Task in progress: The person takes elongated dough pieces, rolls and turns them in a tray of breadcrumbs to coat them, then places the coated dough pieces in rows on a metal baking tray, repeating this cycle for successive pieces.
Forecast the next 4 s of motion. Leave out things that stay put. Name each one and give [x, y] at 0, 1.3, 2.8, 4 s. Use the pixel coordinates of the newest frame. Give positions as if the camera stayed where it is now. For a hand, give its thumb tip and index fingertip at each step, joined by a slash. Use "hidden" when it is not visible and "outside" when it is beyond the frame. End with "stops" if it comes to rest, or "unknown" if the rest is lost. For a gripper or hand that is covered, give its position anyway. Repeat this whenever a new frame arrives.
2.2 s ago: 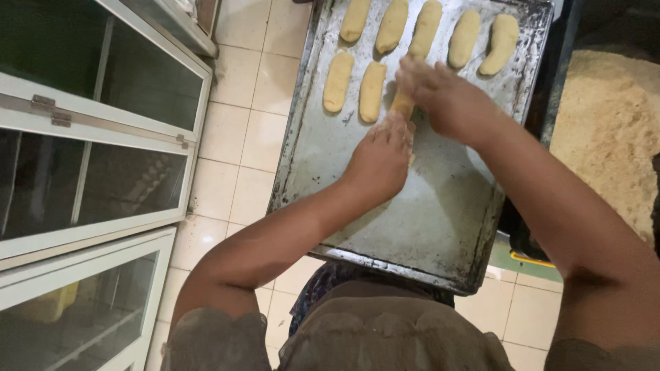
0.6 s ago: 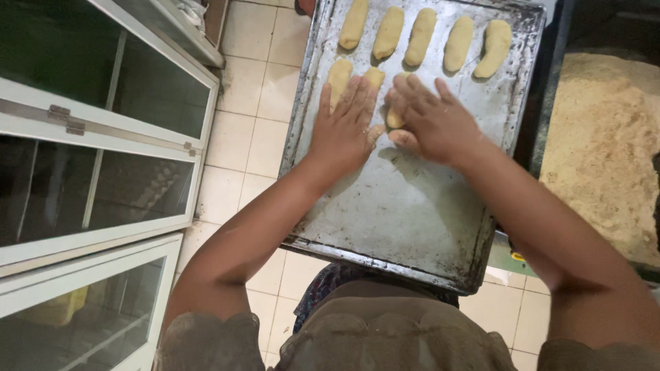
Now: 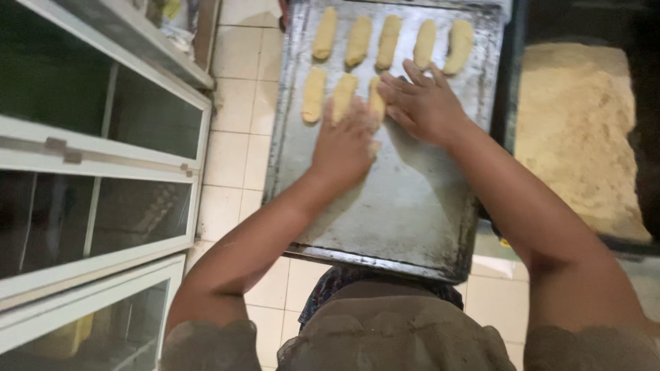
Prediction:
elongated dough piece: hidden hidden [522, 155] [555, 114]
left hand: [378, 144]/[375, 112] [517, 197]/[529, 172] [511, 157]/[508, 149] [550, 114]/[541, 103]
right hand: [391, 112]/[379, 85] [550, 147]/[557, 142] [527, 161]/[527, 153] [585, 108]/[557, 105]

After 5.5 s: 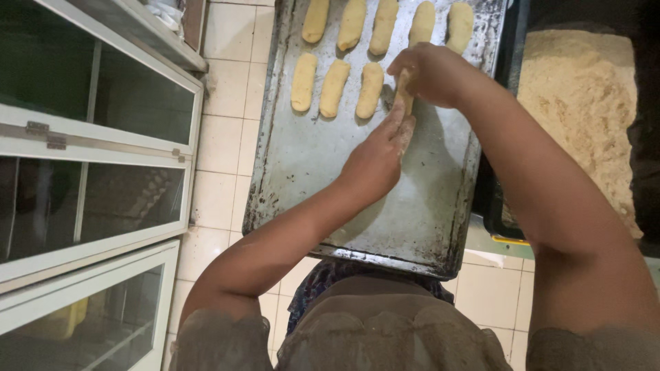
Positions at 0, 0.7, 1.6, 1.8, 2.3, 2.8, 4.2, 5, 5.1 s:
left hand: [396, 148]/[409, 123] [393, 139]/[404, 104] [414, 147]/[410, 105] [411, 155]/[406, 112] [400, 125]/[387, 100] [370, 105]/[366, 106] [375, 176]/[372, 140] [535, 179]/[533, 156] [528, 178]/[524, 156]
right hand: [409, 88]/[393, 68] [438, 106]/[402, 83] [416, 99]/[398, 72] [409, 92]/[394, 63] [398, 87]/[386, 59] [381, 75]/[364, 71] [596, 148]/[616, 160] [599, 189]/[597, 182] [595, 192]/[594, 184]

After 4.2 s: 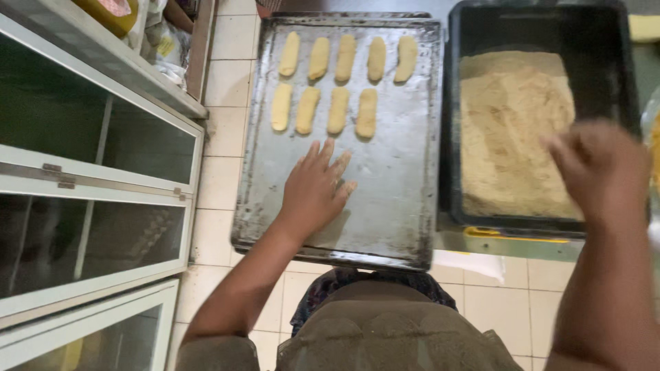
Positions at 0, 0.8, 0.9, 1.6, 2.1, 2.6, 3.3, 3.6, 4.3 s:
left hand: [353, 185]/[347, 153] [500, 178]/[495, 157] [495, 178]/[487, 159] [493, 175]/[485, 158] [492, 178]/[483, 162] [489, 177]/[481, 161] [493, 179]/[487, 163] [495, 180]/[491, 165] [497, 179]/[485, 174]
right hand: [547, 145]/[566, 153] [558, 181]/[555, 175] [554, 184]/[553, 177] [547, 182]/[544, 175] [548, 182]/[544, 176] [547, 183]/[543, 177] [538, 181]/[533, 160] [537, 182]/[531, 160] [534, 184]/[530, 166]

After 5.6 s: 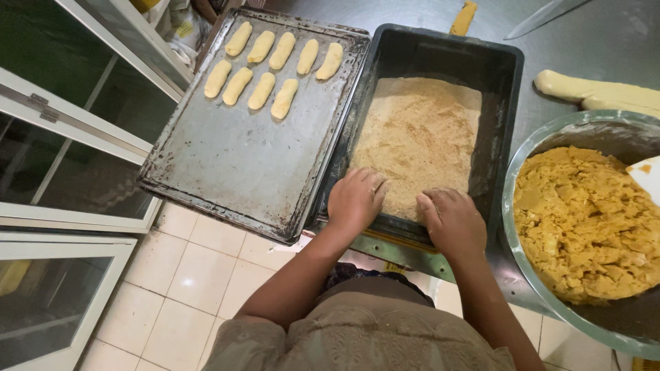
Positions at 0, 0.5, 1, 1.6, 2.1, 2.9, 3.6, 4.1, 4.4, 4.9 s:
elongated dough piece: hidden hidden hidden [450, 179] [435, 169] [418, 157] [407, 164] [417, 160] [421, 150] [420, 132]
left hand: [388, 185]/[383, 180] [388, 185]/[382, 182] [389, 187]/[380, 182] [389, 189]/[384, 186] [385, 140]/[389, 135] [405, 153]/[407, 151] [389, 157]/[390, 152] [401, 165]/[407, 158] [402, 148]/[423, 141] [414, 141]/[422, 131]
right hand: [423, 199]/[426, 195] [420, 200]/[426, 196] [421, 200]/[426, 197] [447, 202]/[445, 193] [426, 187]/[425, 178] [414, 170]/[429, 149] [410, 169]/[416, 160] [417, 172]/[419, 154] [433, 133]/[429, 145] [431, 133]/[424, 115]

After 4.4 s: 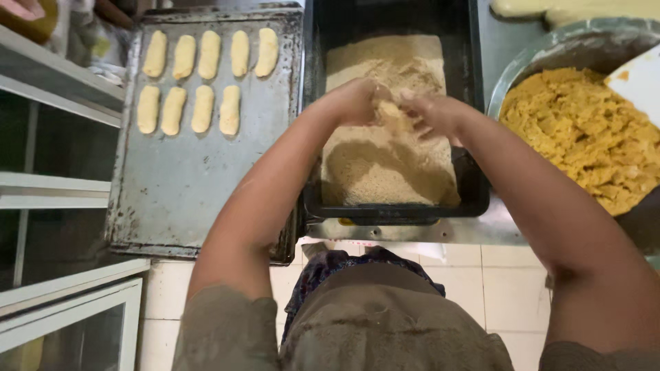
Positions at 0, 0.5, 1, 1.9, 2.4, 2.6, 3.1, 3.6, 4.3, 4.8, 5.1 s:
elongated dough piece: [393, 115] [387, 98] [378, 96] [294, 106] [289, 108] [289, 110] [285, 106] [286, 110] [284, 111] [276, 110] [276, 98]
left hand: [373, 118]/[392, 104] [383, 110]/[388, 95] [385, 103]/[386, 80] [297, 145]/[300, 123] [302, 139]/[302, 122] [305, 144]/[301, 122] [308, 152]/[299, 119] [312, 158]/[304, 130] [303, 170]/[298, 146] [287, 161]/[292, 139] [293, 116]/[272, 78]
right hand: [400, 95]/[399, 106] [399, 98]/[386, 78] [387, 87]/[379, 84] [295, 97]/[292, 82] [306, 102]/[283, 96] [313, 110]/[285, 98] [315, 102]/[273, 82] [312, 114]/[282, 96] [282, 90]/[288, 79] [322, 96]/[321, 70] [413, 144]/[414, 130]

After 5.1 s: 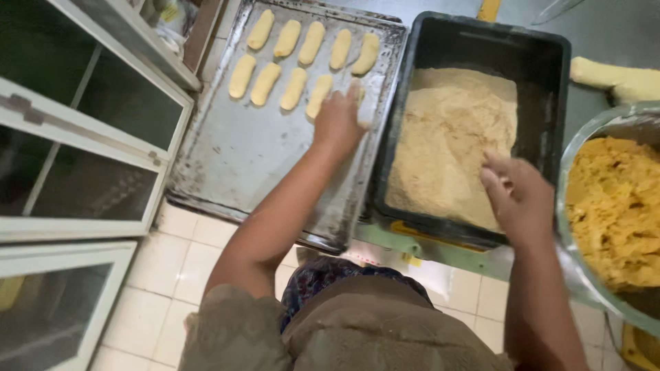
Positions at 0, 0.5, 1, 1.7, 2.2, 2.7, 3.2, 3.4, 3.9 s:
left hand: [361, 121]/[353, 81] [362, 92]/[344, 72] [385, 82]/[356, 73] [441, 185]/[441, 173] [447, 183]/[433, 183] [445, 184]/[437, 176] [446, 184]/[436, 174] [446, 186]/[436, 176] [450, 187]/[442, 178]
right hand: [484, 175]/[488, 161] [491, 193]/[491, 180] [492, 199]/[492, 189] [474, 190]/[473, 184] stops

